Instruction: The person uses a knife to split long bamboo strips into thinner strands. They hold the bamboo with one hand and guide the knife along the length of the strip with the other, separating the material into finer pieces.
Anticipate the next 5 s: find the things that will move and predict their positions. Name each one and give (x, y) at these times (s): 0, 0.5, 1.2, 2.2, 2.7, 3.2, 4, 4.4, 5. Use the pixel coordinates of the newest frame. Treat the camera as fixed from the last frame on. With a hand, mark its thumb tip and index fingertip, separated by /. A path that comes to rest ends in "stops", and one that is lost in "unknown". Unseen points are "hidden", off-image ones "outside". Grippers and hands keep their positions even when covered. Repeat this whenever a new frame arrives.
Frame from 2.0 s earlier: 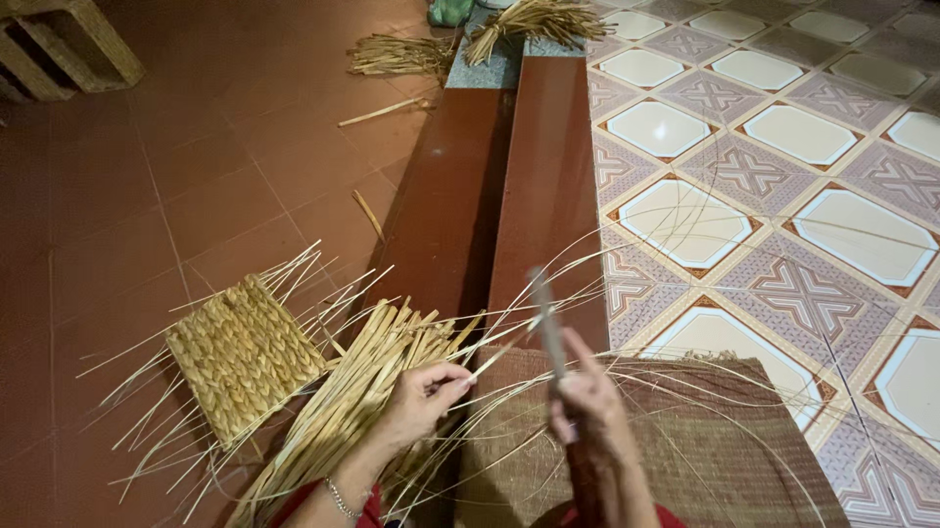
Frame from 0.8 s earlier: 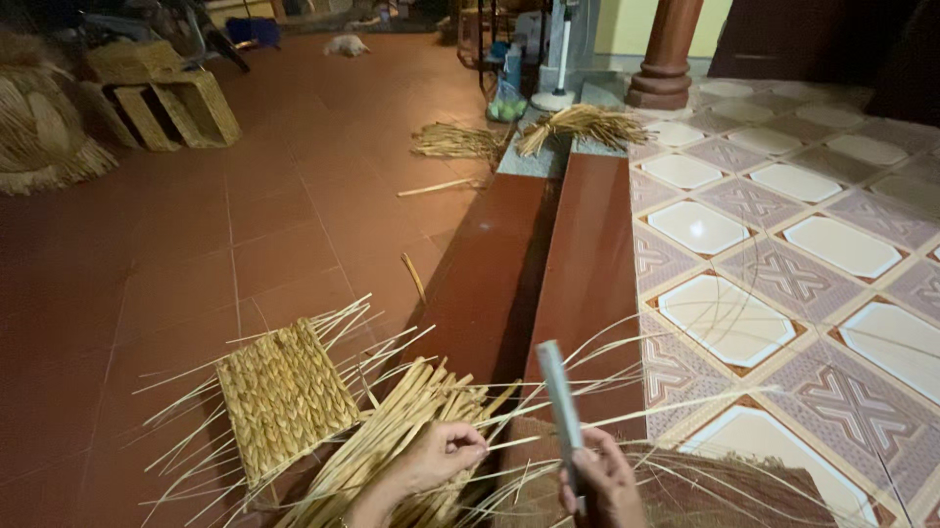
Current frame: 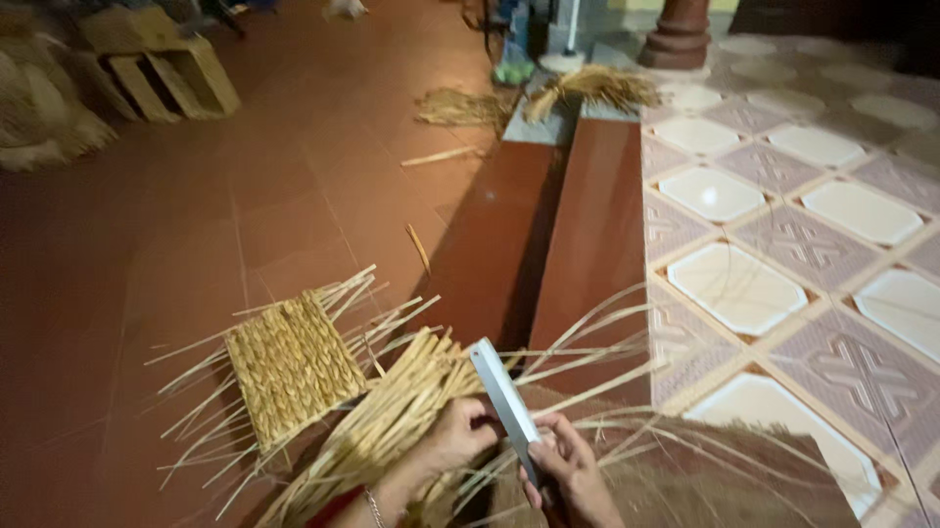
knife with wooden handle: (524, 437) (580, 433) (606, 433) (569, 445) (613, 436) (543, 447) (658, 429) (535, 457) (548, 450)
long bamboo strip: (566, 402) (566, 417) (565, 412) (543, 429) (516, 423) (500, 438) (468, 428) (473, 432) (477, 435)
left hand: (507, 433)/(510, 428) (496, 441)/(491, 443) (448, 438)/(453, 435) (475, 442)/(470, 450) (442, 438)/(439, 442) (495, 443)/(496, 445) (472, 434)/(472, 439) (491, 432)/(497, 428) (509, 432)/(513, 434)
right hand: (536, 444)/(530, 429) (586, 430)/(581, 415) (611, 425)/(608, 408) (571, 435)/(567, 426) (615, 424)/(612, 416) (551, 440)/(550, 432) (649, 416)/(648, 412) (539, 452)/(534, 418) (551, 442)/(545, 424)

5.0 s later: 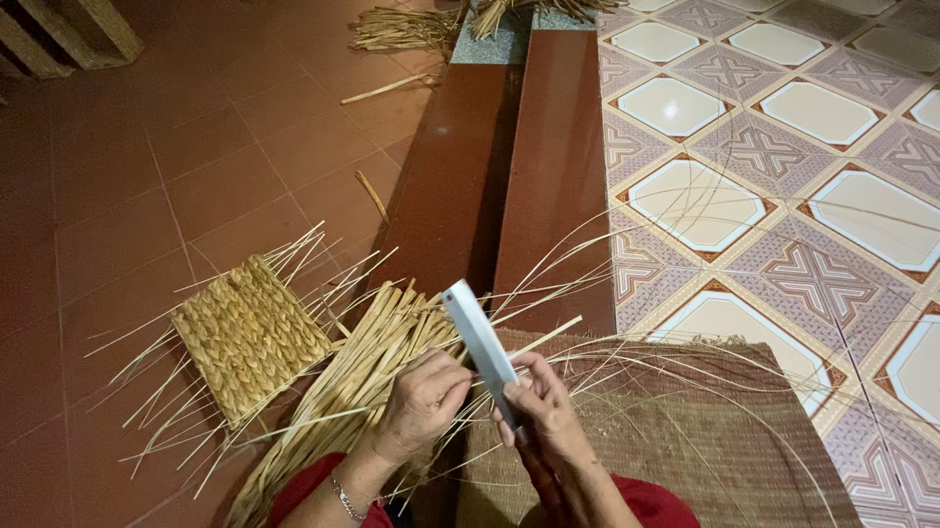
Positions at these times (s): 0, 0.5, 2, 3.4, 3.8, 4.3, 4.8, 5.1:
knife with wooden handle: (507, 389) (551, 369) (473, 401) (665, 343) (501, 393) (500, 393) (528, 379) (551, 372)
long bamboo strip: (433, 384) (431, 385) (482, 381) (514, 351) (517, 351) (532, 359) (550, 352) (550, 357)
left hand: (465, 377)/(470, 378) (457, 377)/(461, 378) (497, 372)/(489, 370) (418, 370)/(414, 384) (467, 383)/(473, 381) (465, 391)/(471, 390) (464, 389)/(464, 395) (444, 389)/(447, 396)
right hand: (509, 381)/(502, 363) (553, 358)/(550, 348) (479, 399)/(473, 393) (664, 337)/(658, 322) (505, 386)/(497, 364) (506, 388)/(500, 370) (535, 371)/(524, 369) (556, 363)/(547, 362)

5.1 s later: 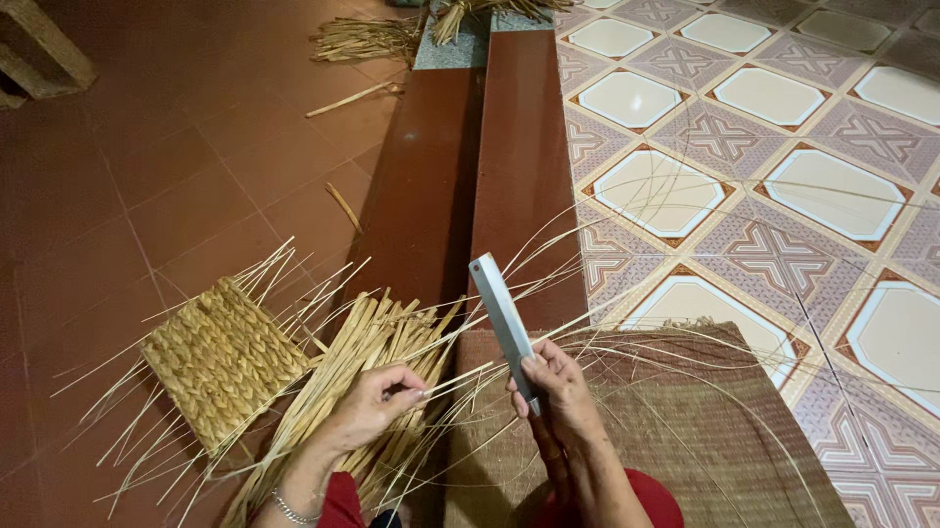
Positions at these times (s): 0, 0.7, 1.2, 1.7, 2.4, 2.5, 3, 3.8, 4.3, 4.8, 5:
knife with wooden handle: (523, 368) (470, 394) (514, 370) (523, 364) (502, 375) (514, 371) (480, 390) (536, 361) (559, 357) (526, 360) (464, 406)
long bamboo strip: (521, 353) (504, 358) (486, 367) (490, 366) (449, 385) (445, 386) (449, 386) (416, 382) outside (25, 196) (327, 281)
left hand: (420, 396)/(424, 402) (442, 393)/(443, 397) (426, 398)/(425, 405) (412, 402)/(416, 401) (433, 404)/(430, 409) (428, 404)/(425, 409) (444, 399)/(449, 400) (417, 385)/(420, 387) (33, 158)/(19, 168) outside (202, 406)/(217, 400)
right hand: (527, 358)/(519, 358) (476, 387)/(471, 379) (516, 363)/(514, 355) (523, 357)/(524, 346) (507, 365)/(505, 355) (516, 361)/(515, 352) (484, 381)/(481, 369) (534, 345)/(526, 336) (561, 337)/(551, 318) (525, 367)/(507, 331) (466, 419)/(443, 373)

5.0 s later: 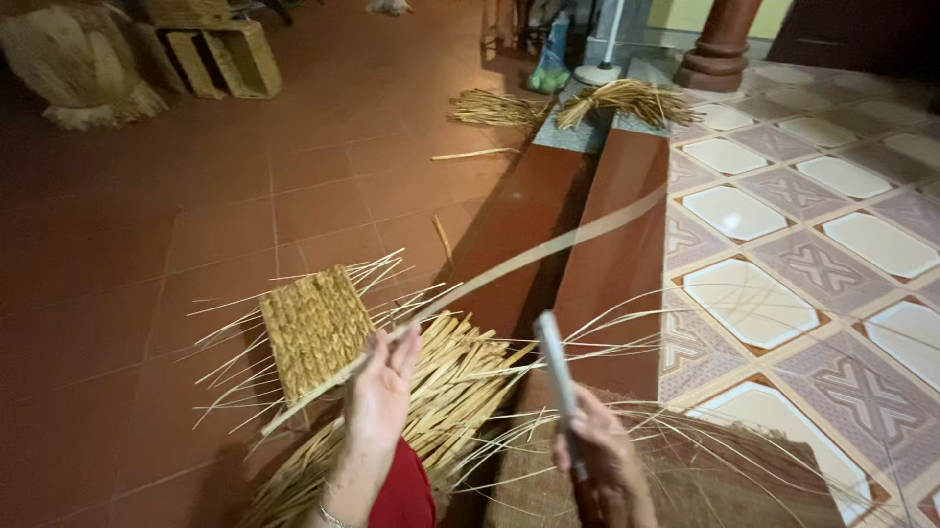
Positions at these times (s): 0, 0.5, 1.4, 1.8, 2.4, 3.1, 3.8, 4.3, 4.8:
knife with wooden handle: (568, 411) (519, 428) (539, 403) (563, 391) (588, 388) (583, 391) (587, 389) (568, 392) (611, 389)
long bamboo strip: (492, 273) (520, 383) (602, 374) (606, 364) (564, 375) (582, 376) (557, 379) stops
left hand: (379, 338)/(390, 337) (425, 390)/(432, 382) (515, 384)/(522, 381) (522, 383)/(519, 389) (499, 384)/(504, 380) (502, 392)/(500, 398) (495, 397)/(498, 392) (510, 396)/(507, 401) (470, 390)/(470, 395)
right hand: (572, 419)/(552, 380) (522, 409)/(517, 381) (541, 398)/(540, 385) (566, 382)/(561, 378) (587, 381)/(587, 375) (589, 383)/(590, 377) (589, 382)/(591, 376) (572, 386)/(570, 380) (614, 380)/(615, 375)

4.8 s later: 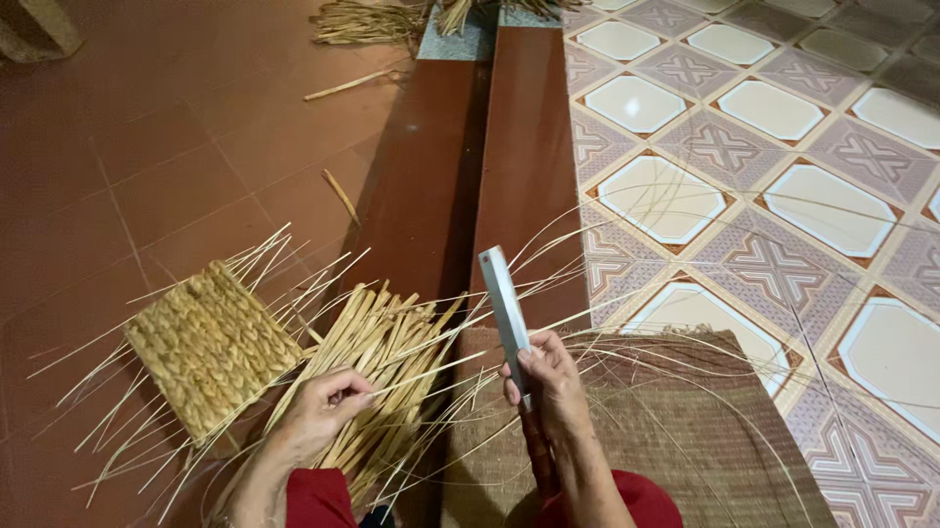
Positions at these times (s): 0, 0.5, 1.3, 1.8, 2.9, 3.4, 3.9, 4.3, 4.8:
knife with wooden handle: (520, 361) (459, 389) (489, 368) (491, 362) (495, 355) (456, 382) (480, 377) (491, 367) (466, 390)
long bamboo strip: (463, 359) (450, 382) (442, 367) (435, 379) (372, 388) (448, 375) (446, 378) (450, 373) (454, 380)
left hand: (368, 397)/(370, 402) (420, 401)/(420, 404) (390, 398)/(397, 391) (402, 400)/(397, 409) (310, 427)/(317, 410) (426, 389)/(424, 390) (410, 395)/(411, 402) (411, 397)/(415, 395) (430, 397)/(435, 399)
right hand: (521, 350)/(523, 342) (462, 383)/(462, 374) (488, 361)/(489, 354) (493, 361)/(495, 354) (500, 361)/(501, 351) (460, 383)/(462, 372) (486, 366)/(485, 358) (495, 364)/(497, 354) (468, 385)/(465, 372)

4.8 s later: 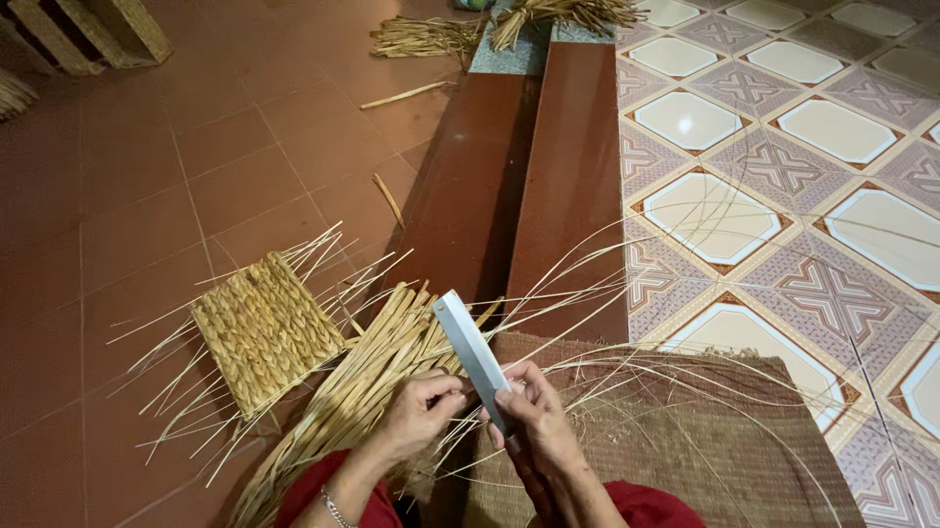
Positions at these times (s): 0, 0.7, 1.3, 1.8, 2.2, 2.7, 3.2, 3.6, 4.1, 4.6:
knife with wooden handle: (496, 396) (540, 378) (565, 366) (599, 367) (669, 355) (492, 384) (627, 380) (721, 377) (738, 401) (755, 384)
long bamboo strip: (485, 386) (475, 381) (473, 381) (455, 381) (387, 362) (442, 365) (405, 361) (312, 365) (508, 122) (691, 210)
left hand: (460, 400)/(465, 403) (421, 406)/(431, 404) (421, 407)/(429, 406) (403, 404)/(411, 401) (379, 377)/(387, 371) (441, 384)/(447, 376) (335, 389)/(338, 385) (297, 395)/(303, 389) (442, 226)/(446, 210) (611, 241)/(618, 225)
right hand: (499, 391)/(496, 378) (545, 372)/(545, 359) (568, 359)/(566, 349) (605, 354)/(607, 343) (666, 344)/(661, 323) (497, 387)/(489, 361) (710, 365)/(712, 352) (737, 366)/(735, 368) (762, 387)/(754, 380) (781, 371)/(774, 364)

